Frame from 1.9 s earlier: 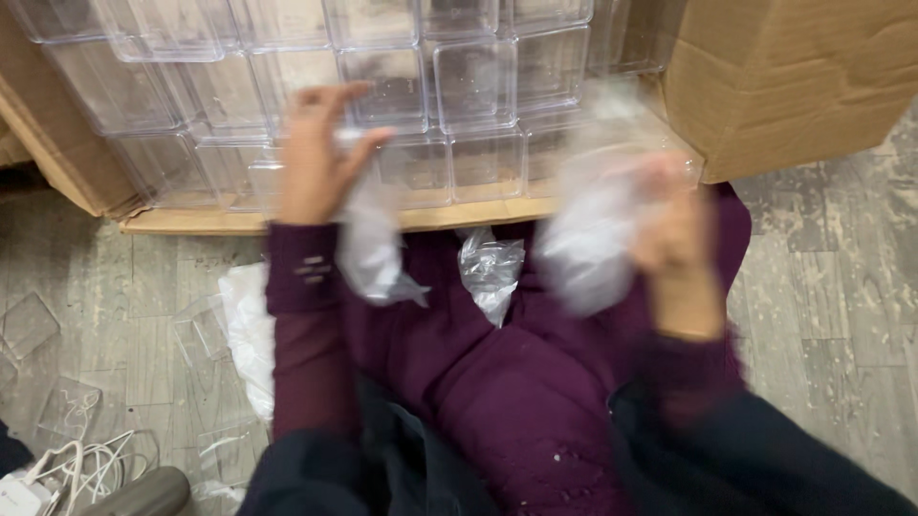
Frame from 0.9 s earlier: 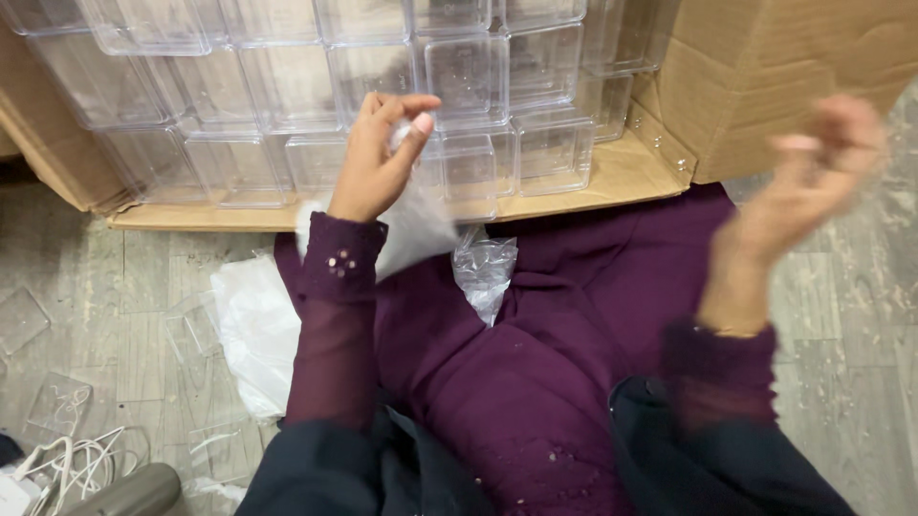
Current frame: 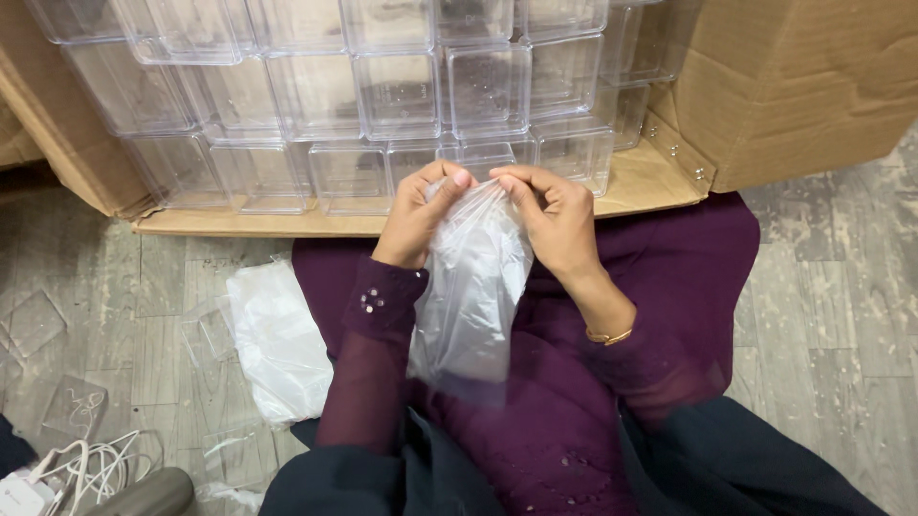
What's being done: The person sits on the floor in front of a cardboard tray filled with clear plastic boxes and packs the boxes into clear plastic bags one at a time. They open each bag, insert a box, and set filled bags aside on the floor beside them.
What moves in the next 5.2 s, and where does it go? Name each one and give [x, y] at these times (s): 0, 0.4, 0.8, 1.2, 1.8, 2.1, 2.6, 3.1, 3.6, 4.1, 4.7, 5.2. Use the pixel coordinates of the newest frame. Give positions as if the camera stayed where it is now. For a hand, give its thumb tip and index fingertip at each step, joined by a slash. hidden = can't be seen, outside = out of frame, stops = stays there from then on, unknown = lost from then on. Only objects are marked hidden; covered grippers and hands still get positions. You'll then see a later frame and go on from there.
bunch of clear plastic bags: [470, 287] [434, 302] [406, 289] [409, 304] [369, 250] [437, 218] [444, 234] [480, 246] [482, 262] [456, 224] [481, 234] [472, 243]
clear plastic bag: hidden hidden [448, 204] [479, 230] [467, 277] [636, 211] [793, 212] hidden hidden hidden hidden hidden
clear plastic bag: hidden hidden hidden hidden hidden hidden hidden hidden hidden [493, 160] [547, 193] [530, 226]
left hand: [459, 174]/[463, 182] [434, 171]/[450, 193] [427, 158]/[418, 150] [450, 194]/[456, 185] [472, 139]/[468, 133] [450, 112]/[428, 77] [421, 121]/[447, 131] [454, 126]/[479, 143] [472, 158]/[480, 170] [450, 79]/[441, 70] [483, 117]/[494, 116] [519, 97]/[509, 104]
right hand: [504, 182]/[497, 172] [504, 197]/[496, 215] [526, 155]/[507, 140] [549, 189]/[540, 172] [507, 231]/[485, 226] [706, 173]/[681, 174] [837, 200]/[831, 190] [616, 177]/[622, 147] [520, 171]/[510, 170] [549, 64]/[543, 57] [584, 117]/[579, 110] [575, 148]/[545, 157]

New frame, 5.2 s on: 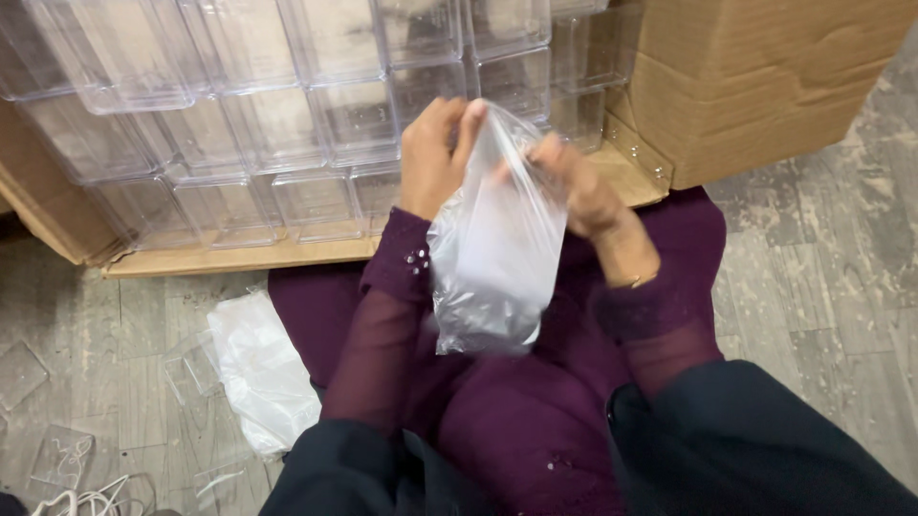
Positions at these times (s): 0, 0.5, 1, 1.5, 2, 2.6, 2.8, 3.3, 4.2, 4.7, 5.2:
bunch of clear plastic bags: [448, 258] [505, 243] [515, 249] [509, 254] [480, 267] [513, 273] [514, 275] [507, 265] [544, 244] [530, 244] [480, 227]
clear plastic bag: [502, 236] [813, 258] hidden hidden hidden hidden hidden hidden hidden hidden hidden
clear plastic bag: hidden hidden hidden hidden [541, 227] [580, 242] [584, 256] [573, 267] hidden hidden hidden
left hand: [478, 112]/[471, 118] [510, 168]/[514, 140] [523, 176]/[535, 167] [524, 175]/[530, 178] [499, 168]/[479, 177] [529, 183]/[540, 179] [528, 197]/[532, 194] [561, 168]/[560, 167] [521, 155]/[545, 171] [500, 187]/[511, 209] [421, 176]/[421, 160]
right hand: [536, 157]/[509, 168] [858, 271]/[849, 256] [832, 168]/[842, 165] [547, 190]/[544, 181] [610, 163]/[598, 171] [626, 197]/[625, 183] [602, 221]/[605, 209] [646, 240]/[616, 231] [601, 199]/[606, 174] [567, 193]/[559, 213] [506, 157]/[486, 139]

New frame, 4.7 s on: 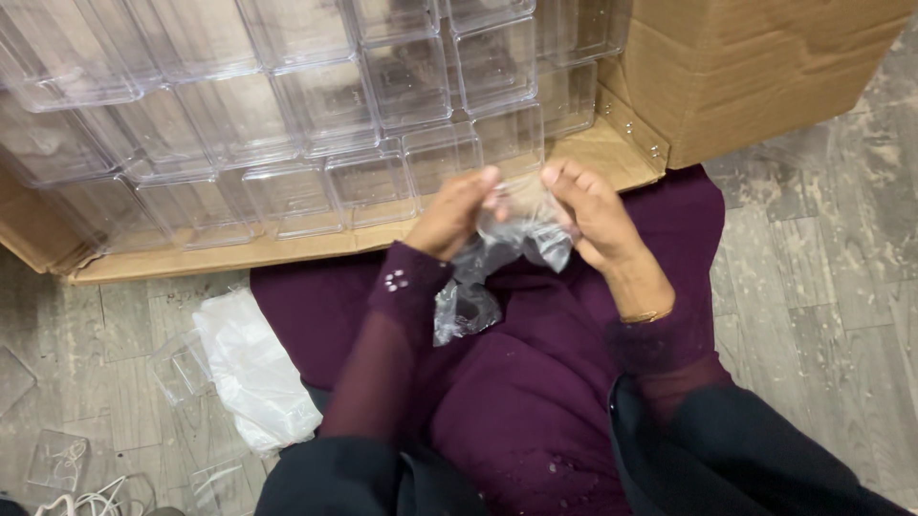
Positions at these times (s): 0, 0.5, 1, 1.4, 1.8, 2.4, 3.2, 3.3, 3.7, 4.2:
bunch of clear plastic bags: [519, 232] [466, 215] [505, 237] [484, 242] [748, 211] hidden hidden hidden hidden hidden
clear plastic box: [509, 139] [509, 139] [509, 139] [509, 139] [509, 139] [504, 62] [505, 81] [498, 111] [485, 173] [460, 166]
left hand: [485, 173]/[499, 195] [402, 163]/[401, 145] [449, 198]/[461, 191] [512, 127]/[496, 142] [507, 93]/[498, 79] [469, 85]/[453, 35] [493, 79]/[461, 53] [492, 104]/[460, 80] [471, 154]/[470, 111] [425, 143]/[459, 113]
right hand: [557, 176]/[549, 198] [492, 140]/[469, 120] [543, 190]/[539, 182] [562, 185]/[520, 177] [796, 211]/[784, 193] [851, 99]/[833, 74] [667, 135]/[716, 95] [565, 164]/[609, 94] [499, 192]/[524, 121] [539, 180]/[581, 91]

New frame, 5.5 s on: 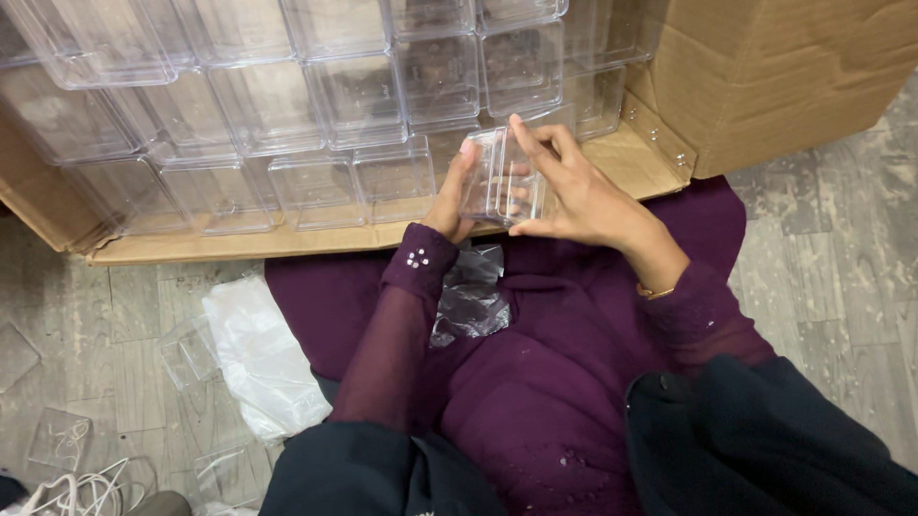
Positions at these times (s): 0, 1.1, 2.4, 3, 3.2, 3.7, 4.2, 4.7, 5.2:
crumpled clear plastic bag: [470, 297] [467, 293] [515, 240] [502, 231] [518, 236] [555, 183] [543, 196] [534, 231] [760, 202]
clear plastic box: [505, 175] [537, 141] stops
left hand: [464, 142]/[505, 134] [376, 166]/[420, 204] [493, 173]/[499, 143] [474, 141]/[470, 160] [494, 142]/[493, 163] [508, 158]/[498, 169] [491, 148]/[499, 146] [491, 145]/[487, 150] [382, 131]/[351, 88]
right hand: [514, 236]/[511, 119] [481, 262]/[480, 260] [517, 189]/[523, 189] [640, 133]/[618, 155] [541, 162]/[536, 153] [633, 134]/[620, 140] [597, 145]/[582, 134] [586, 166]/[550, 171] [836, 201]/[803, 161]

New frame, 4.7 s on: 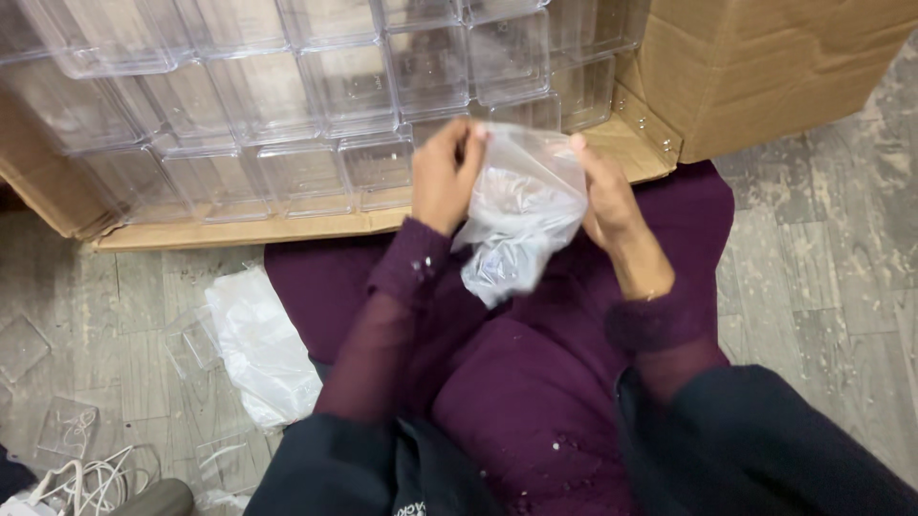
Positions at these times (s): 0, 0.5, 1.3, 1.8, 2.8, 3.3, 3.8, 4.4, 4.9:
crumpled clear plastic bag: [519, 212] [741, 182] hidden hidden hidden hidden hidden hidden hidden
white pack of plastic bags: [261, 348] [261, 348] [261, 348] [268, 332] [468, 261] [501, 267] [497, 279] stops
left hand: [479, 132]/[476, 138] [375, 120]/[344, 78] [340, 136]/[310, 101] [289, 320]/[257, 321] [455, 262]/[447, 256] [509, 316]/[526, 275] [500, 247]/[507, 233] [500, 241]/[511, 226] [502, 236]/[511, 221]
right hand: [571, 151]/[538, 157] [815, 181]/[785, 145] [754, 151]/[778, 131] [499, 165]/[496, 158] [531, 135]/[516, 137] [535, 192]/[536, 179] [546, 231]/[547, 221] [533, 230]/[538, 217] [534, 232]/[540, 225]

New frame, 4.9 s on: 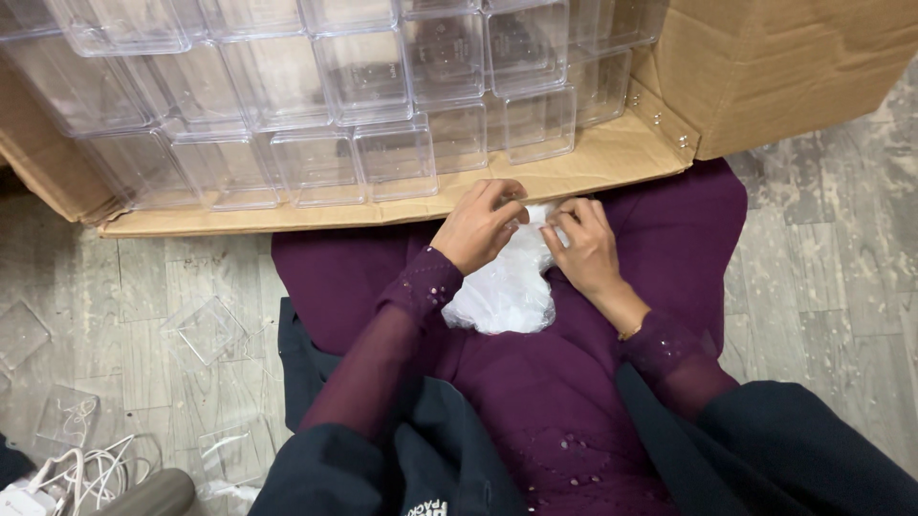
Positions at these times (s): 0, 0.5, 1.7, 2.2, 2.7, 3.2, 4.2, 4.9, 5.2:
white pack of plastic bags: [509, 280] [515, 281] [512, 291] [503, 288] [473, 280] stops
bunch of translucent plastic bags: hidden hidden [584, 218] [669, 233] [445, 213] [438, 223] [398, 244] [396, 239] [397, 236]
left hand: [514, 231]/[523, 216] [536, 251]/[547, 229] [542, 251]/[538, 234] [530, 247]/[547, 217] [398, 203]/[404, 191] [420, 188]/[395, 140] [385, 162]/[382, 145] [362, 132]/[371, 140] [335, 140]/[344, 157]
right hand: [545, 229]/[551, 222] [582, 227]/[592, 223] [631, 208]/[627, 195] [752, 110]/[756, 106] [432, 149]/[426, 138] [436, 142]/[432, 147] [414, 173]/[410, 173] [423, 130]/[413, 127] [483, 123]/[476, 152]

